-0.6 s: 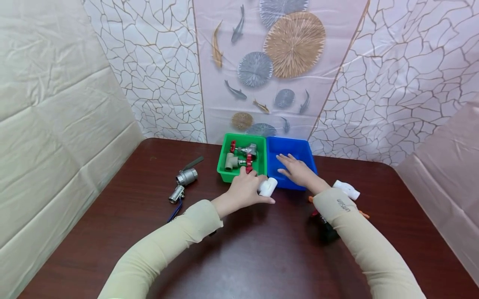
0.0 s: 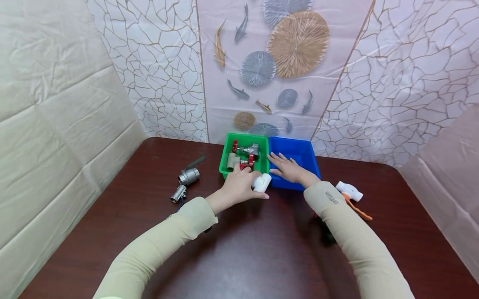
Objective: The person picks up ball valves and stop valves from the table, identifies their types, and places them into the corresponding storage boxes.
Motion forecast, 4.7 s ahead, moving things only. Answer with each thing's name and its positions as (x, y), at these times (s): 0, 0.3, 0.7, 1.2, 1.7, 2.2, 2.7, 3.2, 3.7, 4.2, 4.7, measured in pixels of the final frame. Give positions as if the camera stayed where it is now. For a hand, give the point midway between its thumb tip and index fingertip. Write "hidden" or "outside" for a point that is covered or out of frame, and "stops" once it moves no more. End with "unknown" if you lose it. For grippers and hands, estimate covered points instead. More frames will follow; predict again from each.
white stop valve with red handwheel: (259, 183) (255, 179) (251, 169) (251, 160) (254, 164) (257, 166) (257, 168) (256, 170) (256, 170) (251, 169) (251, 169)
left hand: (270, 184) (266, 181) (261, 172) (261, 162) (261, 163) (262, 164) (261, 167) (258, 170) (260, 168) (259, 167) (254, 160)

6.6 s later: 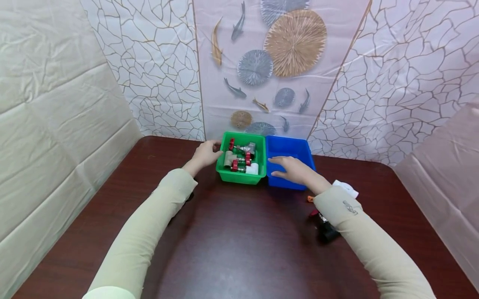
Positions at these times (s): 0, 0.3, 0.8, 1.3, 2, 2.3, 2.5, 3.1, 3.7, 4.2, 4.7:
black stop valve with red handwheel: (326, 229) (326, 229) (326, 229) (326, 229) (328, 227) (328, 228) (327, 228) (324, 226) (311, 211) (290, 194) (267, 172)
left hand: (228, 146) (222, 148) (219, 154) (218, 156) (223, 156) (225, 159) stops
right hand: (274, 167) (282, 171) (300, 188) (318, 201) (330, 223) (328, 223) (327, 224) (325, 221) (311, 205) (290, 191) (269, 169)

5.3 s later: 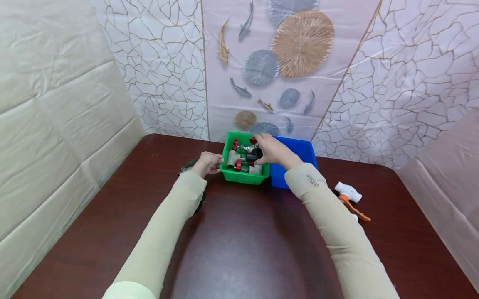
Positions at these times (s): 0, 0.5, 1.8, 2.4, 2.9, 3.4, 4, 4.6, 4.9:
black stop valve with red handwheel: (255, 153) (250, 145) (238, 147) (237, 147) (237, 146) (239, 147) (240, 148) stops
right hand: (258, 150) (253, 142) (244, 145) (244, 143) (244, 142) (247, 142) (250, 145) (255, 149) (257, 152)

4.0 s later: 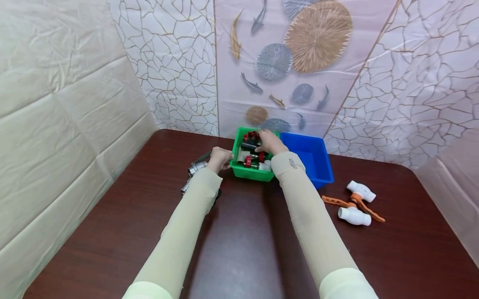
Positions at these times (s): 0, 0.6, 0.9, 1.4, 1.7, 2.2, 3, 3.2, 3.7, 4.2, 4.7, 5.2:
left hand: (238, 154) (238, 154) (239, 153) (239, 153) (237, 152) (225, 150) (210, 155) (208, 155) (204, 154) (202, 163) (210, 165) (213, 164)
right hand: (260, 142) (265, 146) (268, 149) (276, 154) (278, 155) (294, 154) (320, 160) (326, 161) (340, 166) (340, 172) stops

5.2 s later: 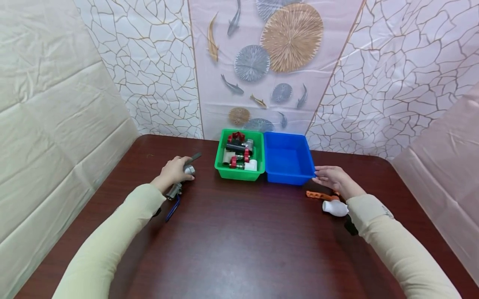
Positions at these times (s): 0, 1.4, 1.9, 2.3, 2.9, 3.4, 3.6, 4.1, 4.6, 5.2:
large steel ball valve with dark lever: (189, 169) (189, 171) (188, 164) (191, 153) (215, 142) (249, 146) (257, 147) (274, 144) (286, 155) (285, 157)
left hand: (198, 167) (196, 170) (195, 163) (198, 153) (222, 140) (257, 144) (264, 144) (279, 141) (294, 149) (290, 156)

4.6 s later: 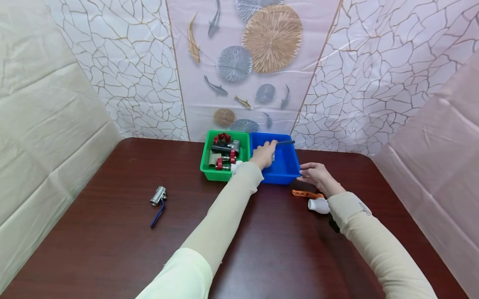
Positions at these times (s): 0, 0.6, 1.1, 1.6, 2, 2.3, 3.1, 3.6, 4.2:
left hand: (279, 149) (276, 156) (275, 157) (276, 156) (278, 157) (277, 160) (274, 161) (272, 158) (263, 163)

